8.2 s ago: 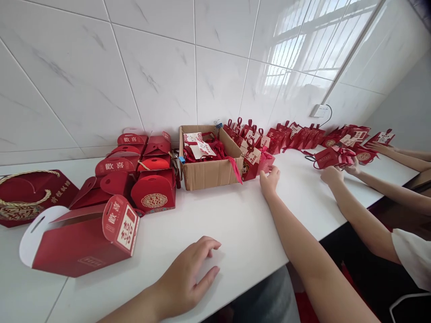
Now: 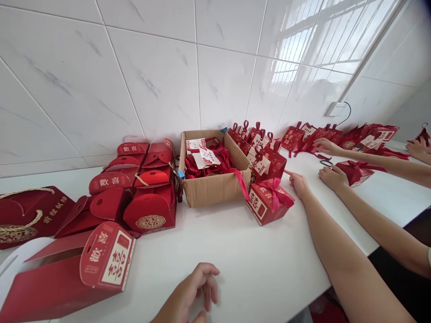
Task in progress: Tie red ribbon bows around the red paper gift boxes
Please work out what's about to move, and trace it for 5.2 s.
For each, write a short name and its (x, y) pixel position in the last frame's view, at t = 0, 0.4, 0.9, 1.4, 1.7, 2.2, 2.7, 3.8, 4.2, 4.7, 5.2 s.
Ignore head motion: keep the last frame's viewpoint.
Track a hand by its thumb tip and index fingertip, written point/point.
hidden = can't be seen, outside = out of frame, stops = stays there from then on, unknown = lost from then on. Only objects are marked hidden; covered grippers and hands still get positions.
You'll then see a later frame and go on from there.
red triangular box with gold lettering: (275, 164) (275, 164) (275, 164) (275, 164) (275, 164) (283, 165) (295, 169) (303, 169) (303, 164) (315, 147) (315, 147)
left hand: (197, 320)/(215, 278) (196, 319)/(215, 277) (197, 316)/(216, 276) (199, 311)/(216, 275) (203, 307)/(216, 275) (203, 306)/(217, 276) (205, 307)/(217, 276) (205, 308)/(218, 276) (203, 309)/(216, 276) (201, 307)/(216, 276) (204, 311)/(218, 281)

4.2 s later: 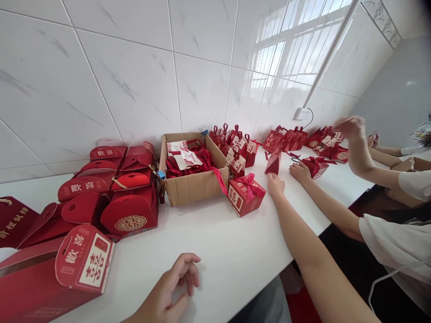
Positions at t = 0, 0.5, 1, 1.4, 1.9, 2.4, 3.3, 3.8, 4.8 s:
red gift box with pink bow and white label: (246, 195) (246, 195) (246, 195) (246, 195) (246, 195) (246, 195) (246, 195) (248, 196) (245, 171)
red triangular box with gold lettering: (273, 162) (281, 147) (281, 147) hidden hidden hidden hidden hidden hidden
red triangular box with white tag: (238, 166) (238, 166) (238, 166) (238, 166) (238, 168) (256, 168) (260, 163) stops
left hand: (185, 298)/(197, 266) (184, 297)/(197, 267) (186, 299)/(199, 270) (186, 299)/(199, 270) (182, 306)/(198, 272) stops
right hand: (269, 174)/(267, 175) (262, 177)/(265, 175) (276, 180)/(273, 179) (236, 218)/(269, 192) (237, 166)/(244, 169) (267, 168)/(267, 172) (271, 193)/(274, 185) (240, 215)/(266, 192) (240, 184)/(255, 175)

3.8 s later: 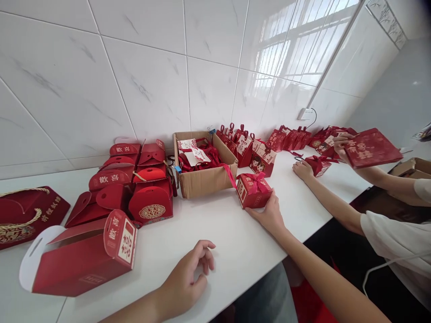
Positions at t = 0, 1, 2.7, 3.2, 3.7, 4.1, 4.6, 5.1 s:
red gift box with pink bow and white label: (254, 190) (251, 168) (248, 165) stops
red gift box with red bow: hidden hidden hidden hidden (285, 159) (283, 191) (253, 187) (250, 189)
right hand: (247, 208)/(272, 187) (246, 180)/(260, 171) unknown

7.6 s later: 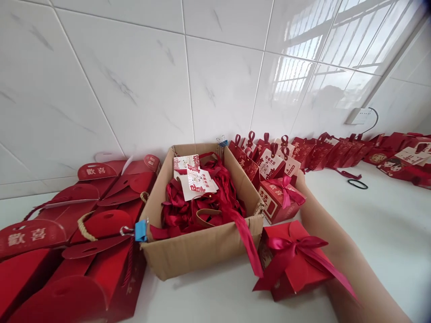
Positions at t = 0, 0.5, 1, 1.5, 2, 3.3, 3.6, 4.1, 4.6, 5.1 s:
red gift box with pink bow and white label: (281, 198) (281, 198) (289, 197) (297, 196) (304, 196) stops
red gift box with red bow: (294, 260) (294, 260) (294, 260) (294, 260) (294, 260) (282, 207) (277, 200) (275, 198) (275, 201) (280, 209)

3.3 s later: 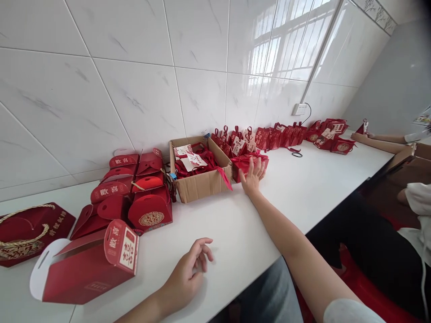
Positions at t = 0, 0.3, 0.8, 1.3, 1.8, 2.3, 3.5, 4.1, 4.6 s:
red satin ribbon: (224, 177) (224, 177) (224, 177) (224, 177) (224, 177) (224, 177) (226, 181) (242, 267) hidden
left hand: (196, 277)/(211, 246) (198, 274)/(211, 245) (198, 276)/(212, 247) (197, 277)/(211, 246) (203, 278)/(214, 248) outside/(228, 321) outside/(231, 307) (225, 319)/(231, 306) outside
right hand: (241, 171)/(251, 159) (259, 164)/(270, 160) (256, 162)/(265, 161) (254, 163)/(262, 164) (260, 170)/(267, 170) (106, 288)/(105, 224) (222, 189)/(233, 187) unknown

